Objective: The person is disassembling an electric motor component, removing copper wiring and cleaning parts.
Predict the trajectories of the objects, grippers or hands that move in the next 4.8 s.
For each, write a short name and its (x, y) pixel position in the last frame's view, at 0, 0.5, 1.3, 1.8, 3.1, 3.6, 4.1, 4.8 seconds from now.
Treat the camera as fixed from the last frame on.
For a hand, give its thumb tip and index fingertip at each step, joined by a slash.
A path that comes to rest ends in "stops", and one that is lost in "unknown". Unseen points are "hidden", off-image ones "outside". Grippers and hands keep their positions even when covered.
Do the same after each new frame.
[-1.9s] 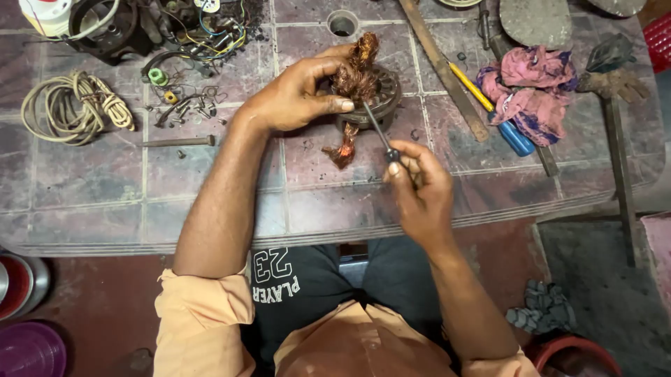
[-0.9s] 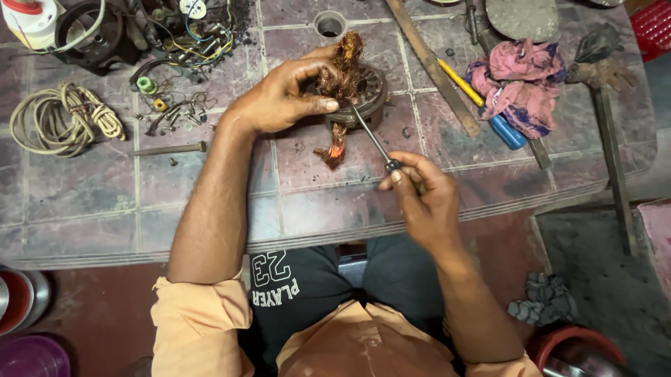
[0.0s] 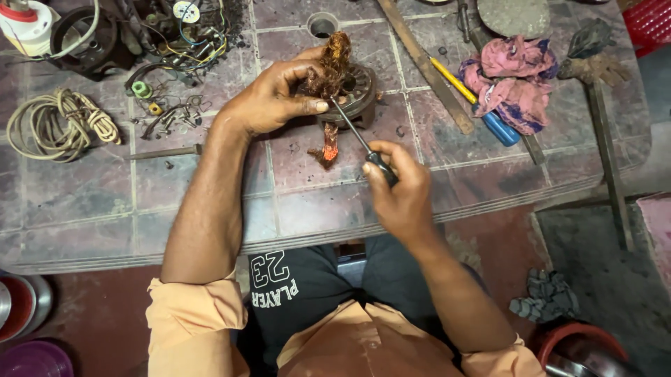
black-handled screwdriver: (364, 143) (349, 120) (380, 154) (386, 158) (396, 170) (386, 150) (390, 132) (394, 117)
round motor core with copper windings: (341, 91) (344, 96) (350, 91) (351, 93) (367, 97) (363, 88) stops
left hand: (325, 113)/(327, 90) (328, 122)/(339, 93) (339, 109)/(346, 80) (341, 110)/(348, 82) (371, 124)/(358, 99) (371, 114)/(356, 91) (371, 114)/(357, 88) (370, 113)/(358, 86)
right hand: (369, 163)/(372, 146) (355, 143)/(354, 135) (389, 178)/(390, 158) (393, 183)/(398, 163) (404, 205)/(403, 169) (389, 174)/(392, 148) (388, 157)/(395, 130) (394, 141)/(398, 114)

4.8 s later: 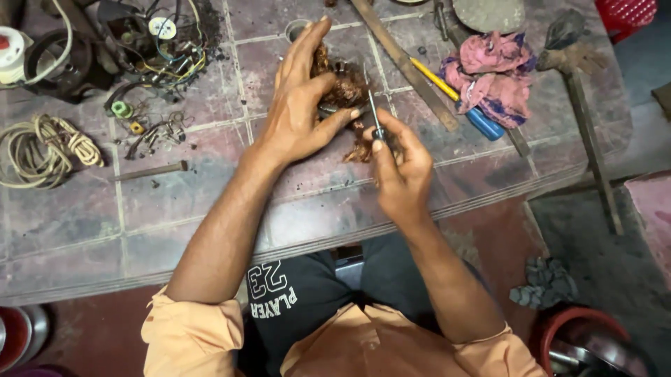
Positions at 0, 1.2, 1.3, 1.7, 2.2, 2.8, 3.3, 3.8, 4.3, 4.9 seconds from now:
black-handled screwdriver: (375, 118) (402, 149) (418, 133) (389, 170) (380, 161) (389, 145) (386, 157) (380, 151) (367, 132) (380, 107)
right hand: (378, 141)/(380, 114) (400, 173)/(409, 138) (415, 167)/(427, 132) (396, 202)/(398, 169) (387, 188)/(386, 161) (395, 169)/(397, 144) (391, 184)/(390, 157) (384, 176)/(384, 150) (366, 155)/(370, 132) (382, 131)/(382, 105)

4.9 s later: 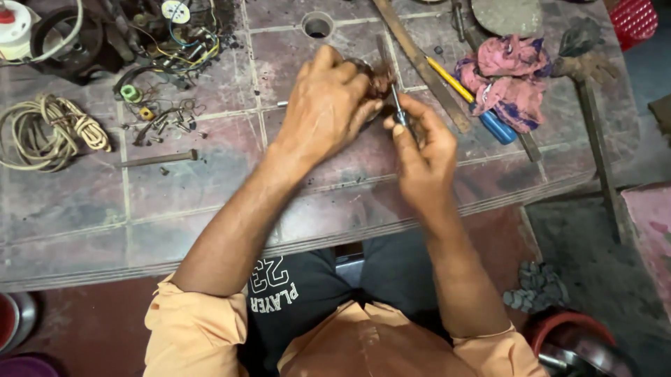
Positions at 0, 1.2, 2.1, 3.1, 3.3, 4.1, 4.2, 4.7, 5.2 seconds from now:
black-handled screwdriver: (396, 102) (384, 104) (404, 96) (383, 124) (380, 119) (399, 152) (395, 154) (392, 150) (391, 150)
left hand: (378, 106)/(364, 89) (378, 109)/(364, 90) (381, 105)/(362, 89) (368, 105)/(346, 90) (368, 106)/(347, 90) (357, 109)/(338, 93) stops
right hand: (397, 127)/(399, 100) (385, 128)/(390, 105) (406, 122)/(411, 102) (387, 146)/(385, 126) (385, 142)/(387, 120) (407, 179)/(409, 154) (403, 179)/(404, 154) (402, 177)/(400, 153) (400, 176)/(398, 151)

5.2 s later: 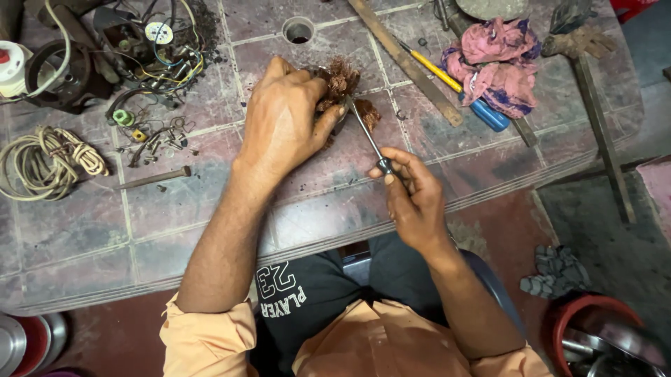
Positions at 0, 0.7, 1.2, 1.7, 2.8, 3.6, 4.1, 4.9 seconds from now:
black-handled screwdriver: (376, 150) (373, 147) (360, 121) (362, 118) (369, 133) (377, 121) (385, 147) (388, 140)
right hand: (388, 176)/(384, 150) (382, 171)/(378, 147) (368, 145)/(367, 122) (373, 143)/(369, 120) (377, 157)/(373, 131) (386, 141)/(381, 120) (394, 172)/(394, 148) (393, 162)/(393, 137)

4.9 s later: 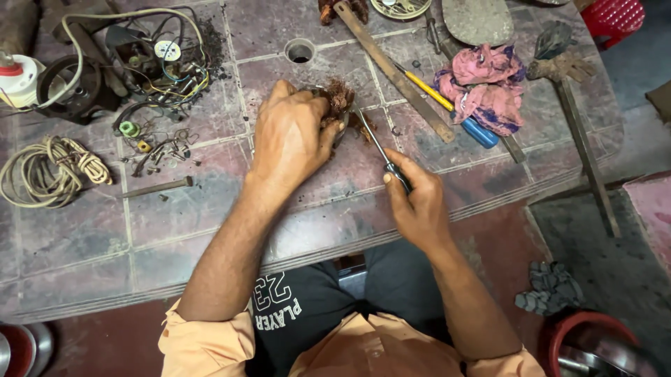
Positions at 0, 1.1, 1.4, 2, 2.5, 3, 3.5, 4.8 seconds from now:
black-handled screwdriver: (383, 153) (465, 106) (409, 113) (357, 97) (328, 81) (320, 87) (330, 81) (347, 84)
round motor core with copper windings: (321, 113) (320, 115) (315, 122) (312, 129) (317, 125) (316, 127) (311, 128) (301, 131)
left hand: (336, 126)/(321, 115) (338, 128)/(323, 118) (318, 139)/(310, 122) (324, 145)/(308, 119) (331, 159)/(317, 117) (335, 145)/(311, 119) (308, 129)/(305, 107) (300, 118)/(290, 59)
right hand: (388, 173)/(388, 150) (447, 117)/(458, 89) (404, 135)/(405, 115) (337, 129)/(344, 111) (331, 137)/(318, 90) (329, 135)/(321, 115) (332, 124)/(331, 111) (323, 123)/(319, 103)

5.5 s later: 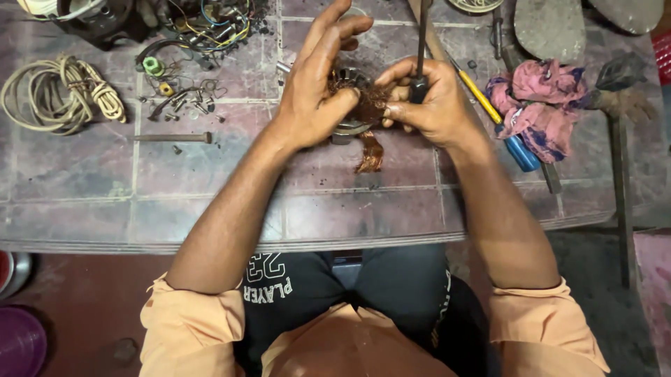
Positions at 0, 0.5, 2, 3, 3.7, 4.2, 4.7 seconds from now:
black-handled screwdriver: (420, 63) (411, 63) (423, 66) (393, 119) (419, 88) (434, 67) (408, 69)
left hand: (350, 92)/(360, 28) (346, 92)/(359, 30) (350, 97)/(365, 63) (360, 121)/(366, 62) (355, 122)/(373, 69) (355, 123)/(370, 52) (354, 155)/(368, 26)
right hand: (382, 108)/(381, 84) (388, 105)/(383, 71) (377, 101)/(387, 88) (363, 111)/(390, 94) (374, 98)/(391, 99) (389, 75)/(387, 77) (422, 83)/(424, 62)

